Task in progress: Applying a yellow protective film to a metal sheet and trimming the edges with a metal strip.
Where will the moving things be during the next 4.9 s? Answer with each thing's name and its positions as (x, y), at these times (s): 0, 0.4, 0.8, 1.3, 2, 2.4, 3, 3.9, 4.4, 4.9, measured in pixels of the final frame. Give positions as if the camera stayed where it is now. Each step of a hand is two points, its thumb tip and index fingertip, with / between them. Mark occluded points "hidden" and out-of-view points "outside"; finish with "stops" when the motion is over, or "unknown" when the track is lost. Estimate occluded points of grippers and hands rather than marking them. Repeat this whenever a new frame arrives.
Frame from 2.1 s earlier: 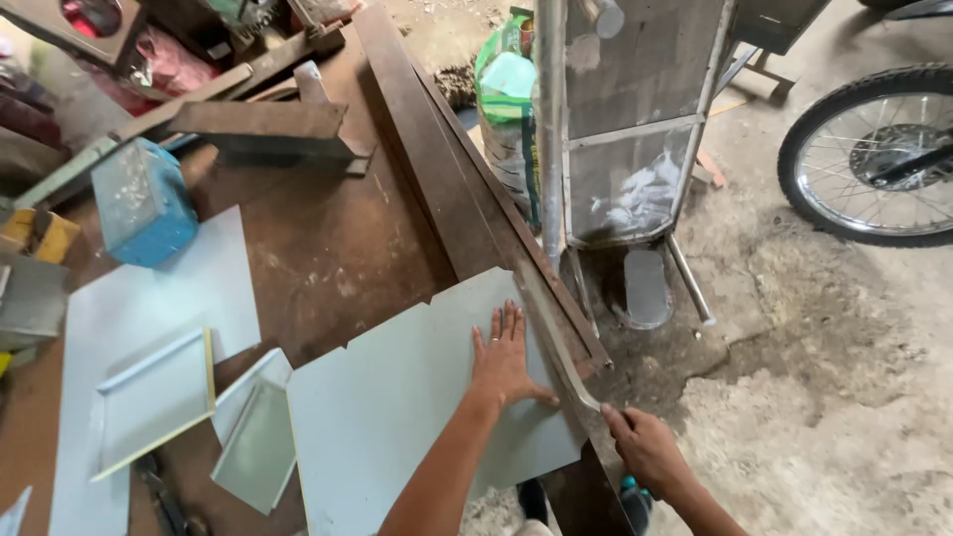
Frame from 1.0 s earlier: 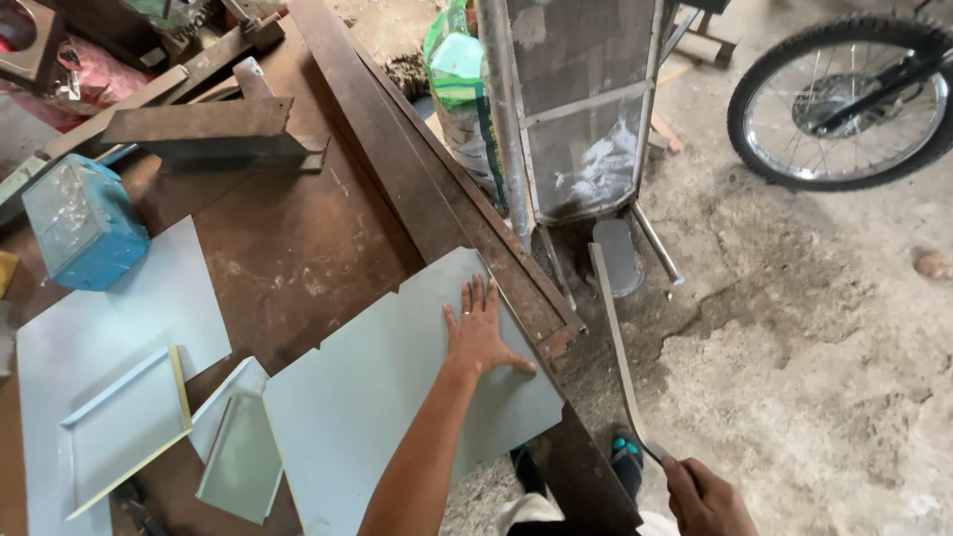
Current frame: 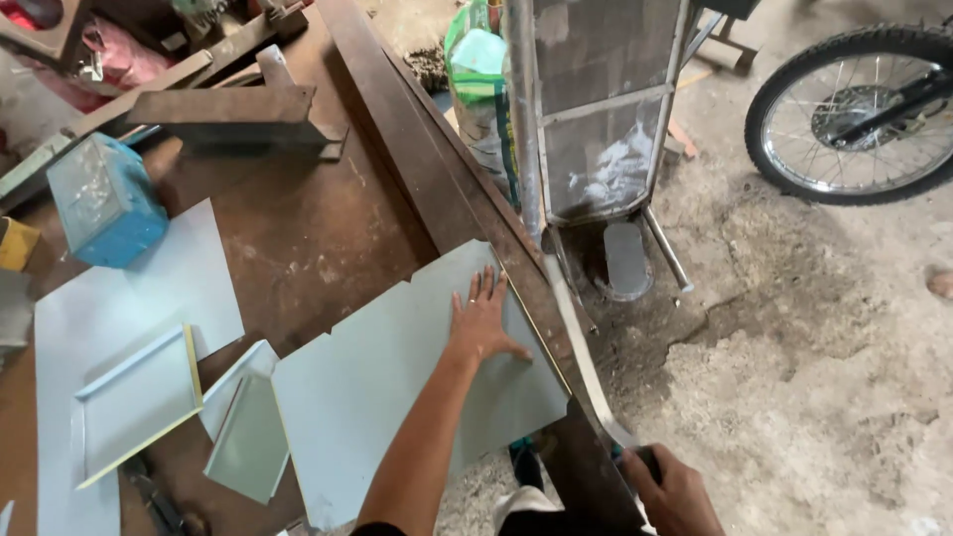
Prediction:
notched metal sheet, yellow on one side and pale blue on the other: (414, 381) (411, 384) (411, 388) (406, 389) (405, 385) (405, 381) (400, 387) stops
bent flat metal bar with black handle: (590, 381) (561, 371) (543, 351) (551, 344) (617, 374) (613, 375) (590, 403) (598, 416) hidden hidden
left hand: (528, 362)/(499, 272) (529, 367)/(489, 273) (527, 371)/(488, 277) (525, 373)/(487, 279) (528, 378)/(483, 280) stops
right hand: (633, 458)/(642, 475) (601, 419)/(613, 435) (585, 390)/(594, 403) (576, 382)/(598, 399) (637, 462)/(651, 473) (629, 471)/(649, 488) (615, 457)/(640, 466) (626, 476)/(650, 488) unknown

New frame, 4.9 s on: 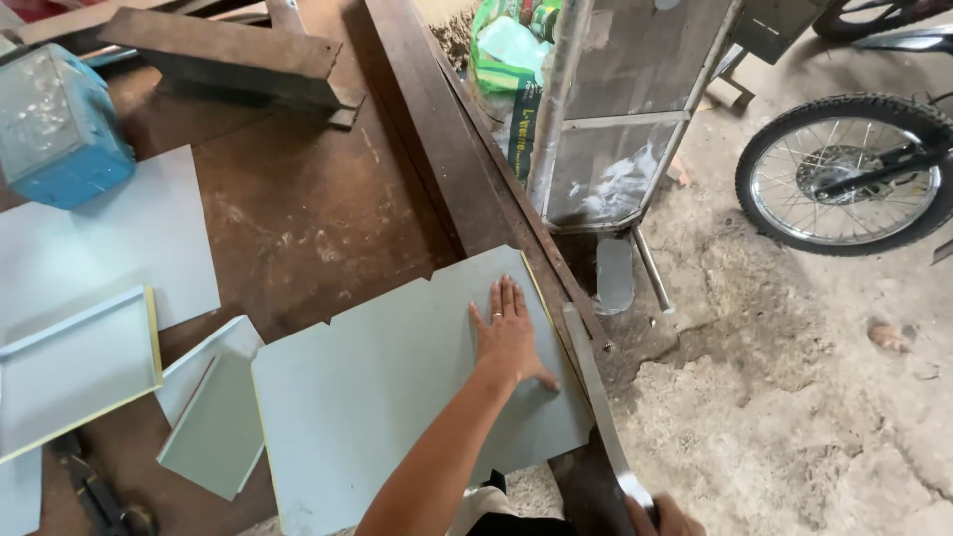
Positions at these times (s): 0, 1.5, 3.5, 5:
notched metal sheet, yellow on one side and pale blue on the other: (415, 390) (420, 383) (487, 394) (480, 380)
bent flat metal bar with black handle: hidden (589, 384) (671, 367) (612, 382)
left hand: (556, 393)/(512, 283) (558, 381)/(517, 273) (409, 280)/(338, 309) (411, 306)/(351, 280)

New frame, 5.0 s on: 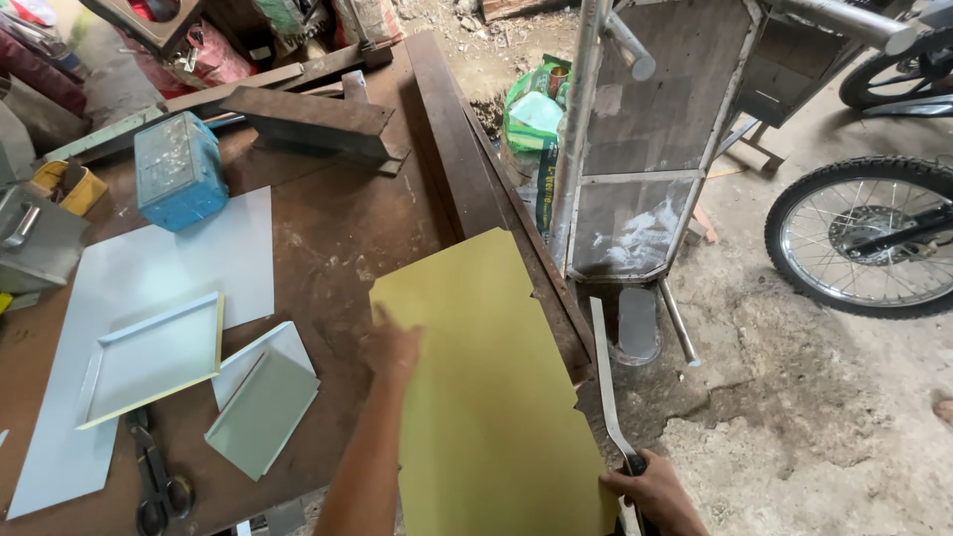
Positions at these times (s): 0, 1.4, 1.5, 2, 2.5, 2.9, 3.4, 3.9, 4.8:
notched metal sheet, yellow on one side and pale blue on the other: (484, 395) (464, 381) (463, 381) (461, 379) (461, 376) (461, 375) (462, 374) (464, 365) (463, 359)
bent flat metal bar with black handle: (609, 405) (584, 385) (585, 383) (579, 381) (580, 384) (583, 388) (583, 383) (622, 516) (637, 510)
left hand: (429, 327)/(380, 302) (536, 378)/(503, 289) (536, 379)/(503, 290) (534, 379)/(502, 289) (537, 378)/(504, 293) (573, 478)/(534, 368) stops
right hand: (604, 473)/(619, 470) (579, 458)/(592, 454) (580, 452)/(591, 448) (578, 451)/(588, 448) (578, 447)/(590, 446) (580, 449)/(593, 448) (583, 456)/(598, 453) outside outside

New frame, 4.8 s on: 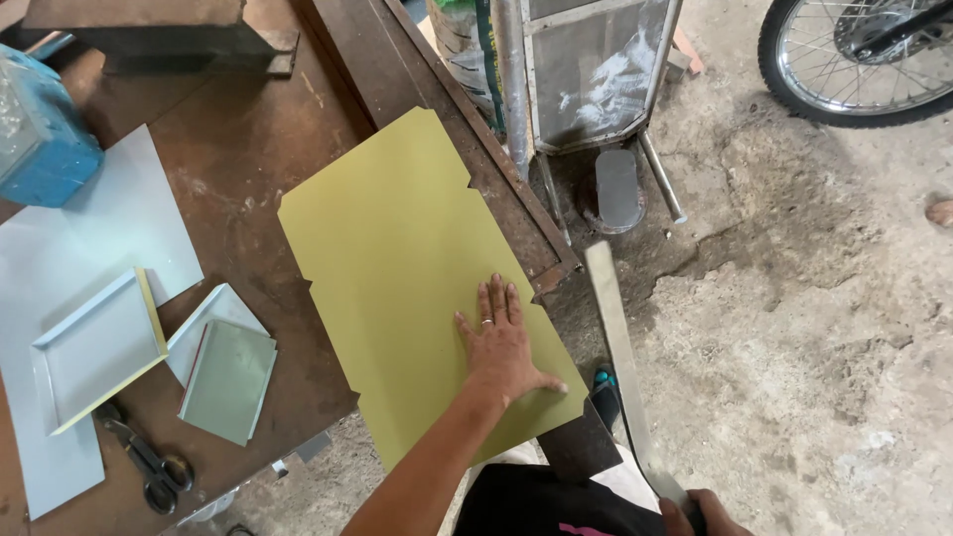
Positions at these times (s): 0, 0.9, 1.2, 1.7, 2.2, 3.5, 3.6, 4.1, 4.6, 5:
notched metal sheet, yellow on one side and pale blue on the other: (424, 290) (425, 295) (427, 297) (433, 300) (431, 307) (428, 302) (428, 299) (434, 303) (428, 299) (436, 316)
bent flat metal bar with black handle: (628, 399) (600, 414) (591, 418) (570, 325) (547, 304) (597, 230) (539, 299) (545, 305) (594, 315) (564, 320)
left hand: (564, 395)/(505, 284) (564, 396)/(506, 285) (562, 396)/(505, 287) (542, 358)/(493, 251) (520, 319)/(472, 213) stops

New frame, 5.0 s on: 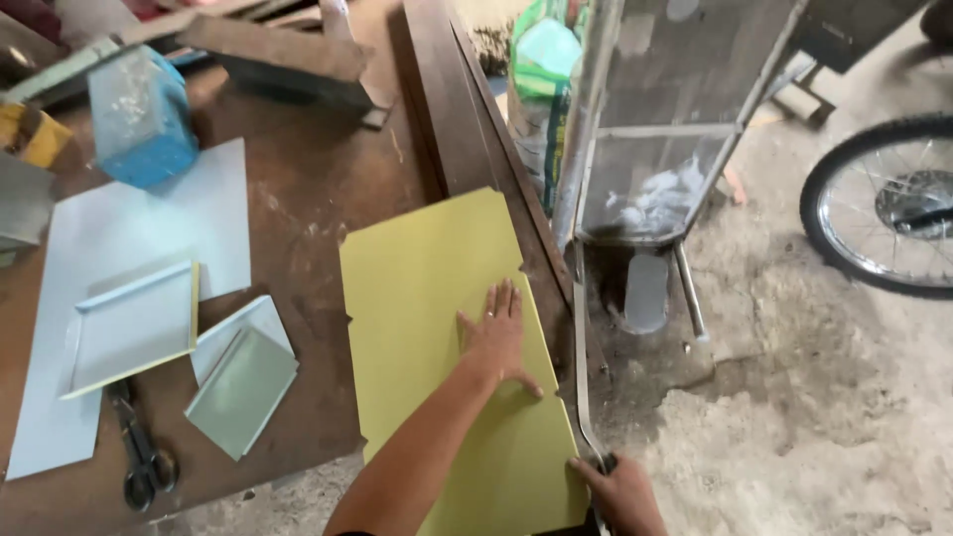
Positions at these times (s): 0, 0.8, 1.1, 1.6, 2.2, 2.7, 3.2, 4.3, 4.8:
notched metal sheet, yellow on one side and pale blue on the other: (459, 369) (448, 351) (448, 346) (444, 343) (447, 339) (447, 337) (447, 338) (449, 351) (451, 353)
bent flat metal bar with black handle: (582, 399) (569, 303) (553, 287) (554, 266) (534, 309) (558, 250) (586, 376) (598, 393) (607, 397)
left hand: (537, 390)/(511, 277) (505, 293)/(488, 197) (504, 292)/(487, 198) (503, 292)/(487, 199) (505, 287)/(487, 193) (502, 285)/(486, 191) (503, 283)/(487, 188) (503, 285)/(488, 194) (502, 284)/(482, 188)
right hand: (576, 455)/(593, 475) (585, 366)/(596, 390) (563, 319)/(575, 350) (566, 294)/(568, 327) (573, 332)/(586, 364) (574, 286)/(578, 318) (582, 459)/(603, 442) (584, 474)/(604, 475) (589, 480)/(608, 483)

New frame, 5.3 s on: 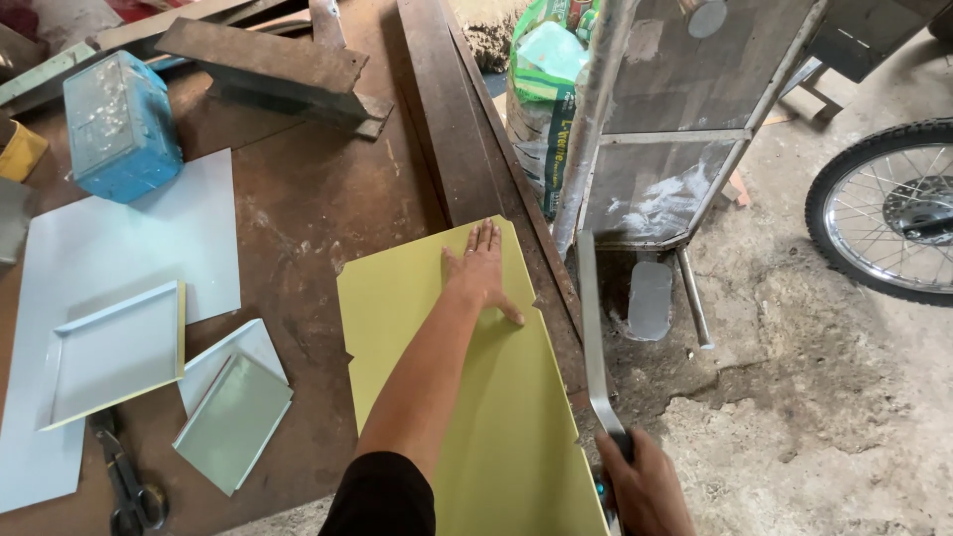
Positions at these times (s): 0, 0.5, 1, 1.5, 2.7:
bent flat metal bar with black handle: (596, 365) (547, 293) (567, 305) (645, 417) (630, 457)
left hand: (516, 328)/(494, 224) (513, 324)/(493, 221) (513, 324)/(492, 220) (519, 322)/(496, 219) outside/(562, 450)
right hand: (600, 440)/(613, 458) (552, 348)/(550, 380) (570, 359)/(560, 393) (618, 511)/(645, 516) outside

